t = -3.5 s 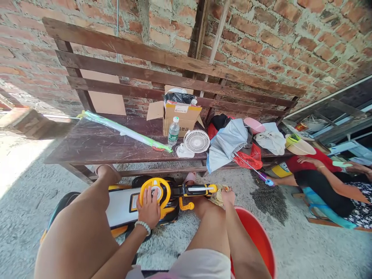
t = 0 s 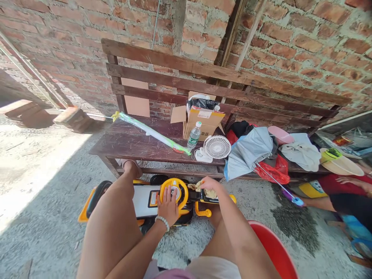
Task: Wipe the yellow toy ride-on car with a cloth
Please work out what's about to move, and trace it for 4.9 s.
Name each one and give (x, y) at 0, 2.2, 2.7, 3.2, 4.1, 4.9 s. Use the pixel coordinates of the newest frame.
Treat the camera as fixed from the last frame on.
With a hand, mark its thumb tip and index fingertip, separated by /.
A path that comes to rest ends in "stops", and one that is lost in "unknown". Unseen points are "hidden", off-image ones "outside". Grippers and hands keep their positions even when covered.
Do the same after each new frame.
pale yellow cloth: (206, 190) hidden (187, 198) (188, 197) (190, 196) (196, 193)

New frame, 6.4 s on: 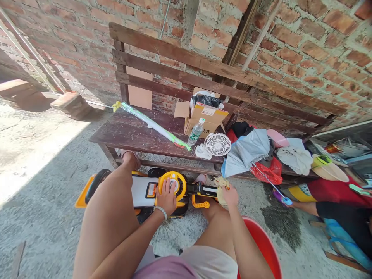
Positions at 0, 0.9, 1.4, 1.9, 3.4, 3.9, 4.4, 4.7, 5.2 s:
pale yellow cloth: hidden (224, 193) (224, 197) (208, 193) hidden (202, 185) (190, 181) (189, 183) (188, 188)

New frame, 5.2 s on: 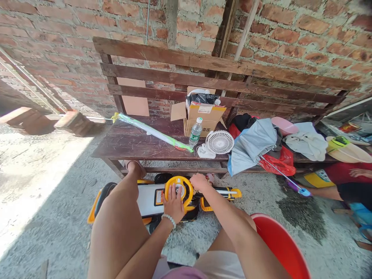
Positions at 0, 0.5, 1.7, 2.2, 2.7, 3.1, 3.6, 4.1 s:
pale yellow cloth: (196, 191) (191, 180) (197, 197) (194, 201) (196, 201) (197, 201) (198, 196) (195, 207)
right hand: (194, 184)/(191, 183) (193, 187)/(190, 178) (187, 211)/(189, 195) (196, 199)/(204, 191) unknown

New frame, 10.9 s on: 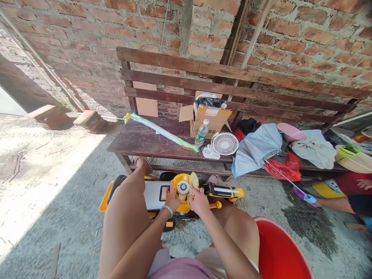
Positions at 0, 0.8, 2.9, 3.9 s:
pale yellow cloth: (194, 184) (169, 193) (177, 177) (199, 226)
left hand: (180, 191)/(173, 182) (169, 190)/(175, 186) (177, 192)/(174, 193) (182, 189)/(187, 180)
right hand: (191, 197)/(191, 193) (175, 201)/(172, 200) (179, 185)/(171, 184) (197, 223)/(196, 212)

